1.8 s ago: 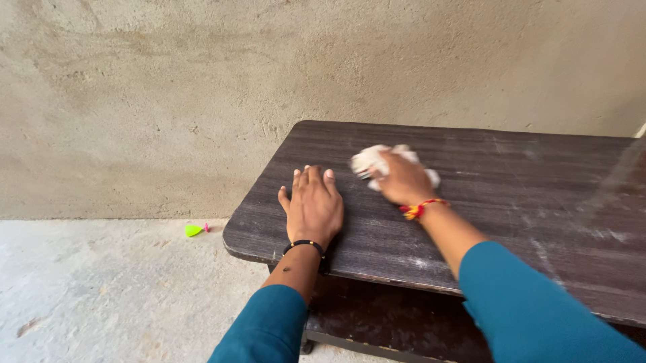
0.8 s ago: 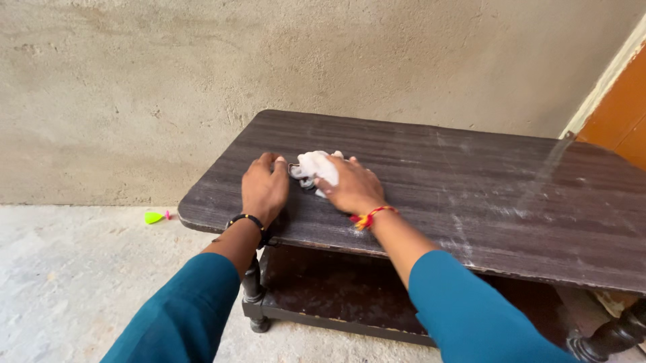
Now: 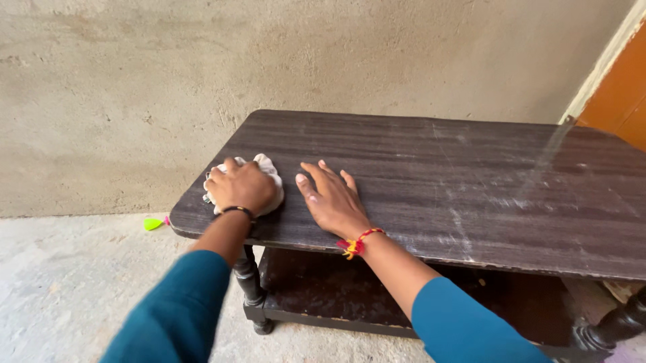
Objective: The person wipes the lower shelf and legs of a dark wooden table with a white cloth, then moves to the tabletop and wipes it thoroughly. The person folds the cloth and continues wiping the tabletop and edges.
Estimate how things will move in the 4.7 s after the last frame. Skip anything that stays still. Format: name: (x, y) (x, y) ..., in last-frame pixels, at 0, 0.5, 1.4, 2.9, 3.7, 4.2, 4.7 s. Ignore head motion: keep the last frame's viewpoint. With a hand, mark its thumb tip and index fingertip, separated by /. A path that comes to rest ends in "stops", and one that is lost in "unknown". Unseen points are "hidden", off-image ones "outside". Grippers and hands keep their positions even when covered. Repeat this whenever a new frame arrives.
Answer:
white cloth: (245, 183) (247, 177) (302, 180) (354, 181) (360, 183) (369, 165) (403, 156)
left hand: (271, 173)/(256, 170) (265, 178)/(259, 165) (327, 176)/(319, 176) (322, 160)/(319, 170) (331, 160)/(326, 169) (336, 169)/(329, 168) (337, 185)/(333, 164)
right hand: (300, 180)/(307, 166) (296, 186)/(300, 167) (328, 150)/(323, 157) (349, 208)/(346, 178) (348, 210)/(350, 172) (366, 185)/(374, 154) (399, 172)/(415, 142)

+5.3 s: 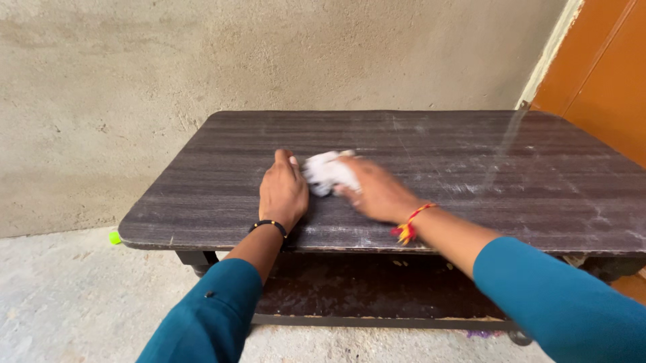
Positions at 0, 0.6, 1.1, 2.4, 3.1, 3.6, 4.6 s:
white cloth: (330, 172) (325, 172) (363, 155) (334, 177) (327, 179) (329, 171) (321, 184)
left hand: (292, 158)/(290, 160) (298, 165)/(295, 166) (318, 189)/(313, 168) (289, 179)/(285, 168) (298, 180)/(293, 174) (299, 175)/(293, 174) (292, 170)/(289, 168)
right hand: (338, 189)/(339, 159) (324, 196)/(325, 171) (367, 164)/(376, 138) (343, 196)/(338, 168) (333, 201)/(332, 171) (329, 190)/(330, 169) (323, 209)/(319, 176)

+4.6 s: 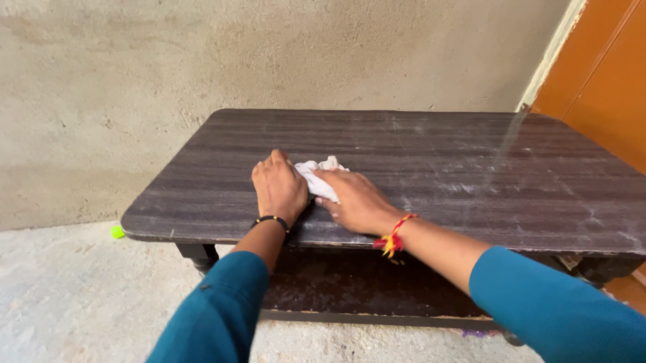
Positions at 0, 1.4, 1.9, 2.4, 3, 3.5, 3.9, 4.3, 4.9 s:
white cloth: (319, 177) (339, 164) (372, 156) (316, 179) (333, 161) (342, 166) (405, 149) (344, 178) (430, 155)
left hand: (290, 164)/(287, 161) (298, 166)/(299, 160) (298, 180)/(296, 172) (293, 154)/(291, 161) (304, 159)/(294, 161) (326, 175)/(318, 161) (346, 184)/(341, 160) (322, 149)/(319, 157) (374, 180)/(369, 171)
right hand: (322, 202)/(317, 169) (344, 185)/(343, 153) (381, 173)/(383, 144) (323, 201)/(309, 176) (339, 183)/(336, 154) (353, 185)/(342, 155) (402, 167)/(411, 141) (340, 201)/(339, 175) (433, 167)/(440, 143)

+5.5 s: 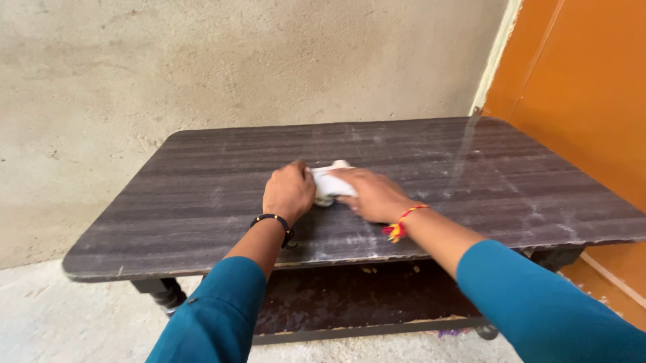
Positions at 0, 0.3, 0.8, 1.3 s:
white cloth: (331, 182) (405, 168) (347, 189) (354, 186)
left hand: (307, 169)/(306, 172) (347, 190)/(352, 182) (313, 176)/(307, 174) (305, 192)/(309, 186)
right hand: (339, 200)/(334, 170) (412, 185)/(410, 160) (349, 215)/(349, 179) (358, 209)/(358, 181)

